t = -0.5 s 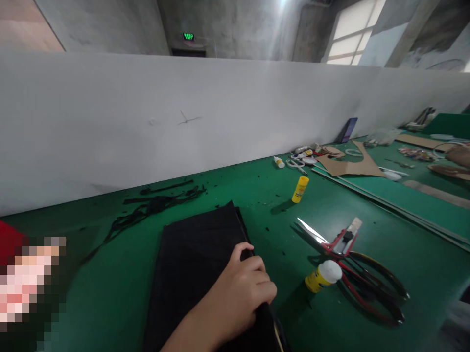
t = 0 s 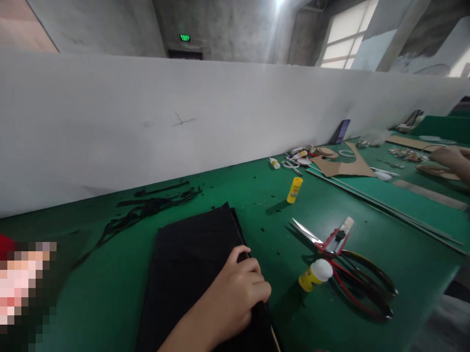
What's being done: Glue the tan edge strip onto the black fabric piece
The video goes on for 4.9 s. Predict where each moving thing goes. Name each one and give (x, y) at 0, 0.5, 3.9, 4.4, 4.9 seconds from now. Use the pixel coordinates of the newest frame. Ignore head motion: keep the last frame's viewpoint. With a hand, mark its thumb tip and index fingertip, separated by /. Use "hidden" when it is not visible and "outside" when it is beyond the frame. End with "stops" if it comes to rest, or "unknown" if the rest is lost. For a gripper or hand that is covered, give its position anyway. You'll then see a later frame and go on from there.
black fabric-covered book: (204, 279) (206, 276) (198, 283) (196, 267) (197, 260)
yellow glue stick with white top: (314, 276) (314, 276) (314, 276) (314, 276) (305, 268)
all-yellow glue stick tube: (295, 190) (295, 190) (367, 247) (289, 219) (288, 219)
left hand: (243, 298)/(260, 305) (248, 289)/(260, 304) (243, 289)/(239, 309) (236, 284)/(238, 308) (236, 287)/(242, 312)

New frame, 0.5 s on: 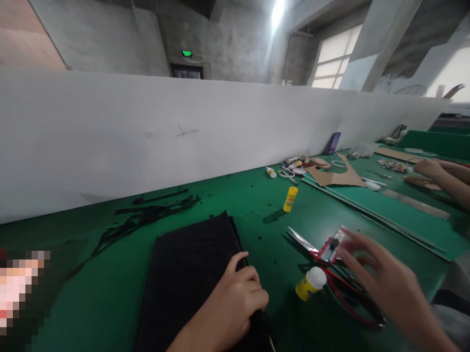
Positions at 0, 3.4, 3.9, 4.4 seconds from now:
black fabric-covered book: (204, 286) (199, 291) (197, 275) (197, 268)
yellow glue stick with white top: (311, 284) (311, 284) (311, 284) (301, 276)
all-yellow glue stick tube: (290, 199) (359, 255) (286, 228) (284, 228)
left hand: (246, 299)/(258, 314) (242, 296)/(238, 317) (236, 291)/(237, 317) (235, 295)/(241, 321)
right hand: (339, 252)/(339, 230) (334, 250)/(331, 241) (284, 234)/(284, 225) (292, 267)/(291, 258)

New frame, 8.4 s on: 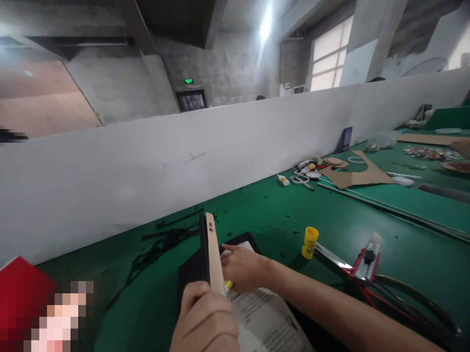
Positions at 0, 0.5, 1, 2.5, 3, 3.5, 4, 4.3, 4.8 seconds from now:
yellow glue stick with white top: (228, 285) (248, 222) (259, 222) (252, 226) (251, 224) (258, 219) (253, 227) (255, 226) (252, 230)
right hand: (230, 285)/(220, 280) (247, 232)/(244, 228) (257, 227)/(253, 224) (250, 233)/(255, 232) (253, 232)/(254, 231) (255, 226)/(257, 228) (251, 236)/(256, 239) (251, 234)/(257, 241) (255, 240)/(256, 239)

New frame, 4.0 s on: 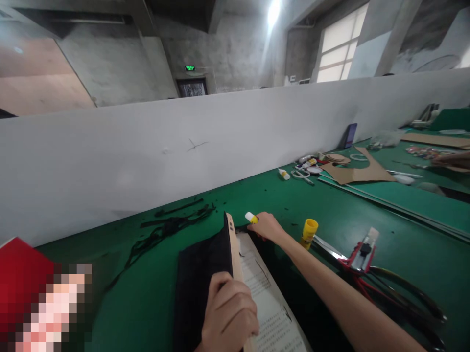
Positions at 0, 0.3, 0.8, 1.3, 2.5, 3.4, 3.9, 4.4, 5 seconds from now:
left hand: (245, 329)/(251, 340) (253, 316)/(252, 342) (246, 329)/(249, 343) (259, 299)/(264, 324) (266, 332)/(266, 334) (264, 323)/(265, 336) (262, 316)/(265, 332) (263, 313)/(267, 331) (263, 312)/(268, 333)
right hand: (249, 227)/(254, 230) (249, 224)/(255, 231) (252, 230)/(254, 230) (254, 230)/(255, 230) (247, 226)/(247, 222) (249, 223)/(251, 218) stops

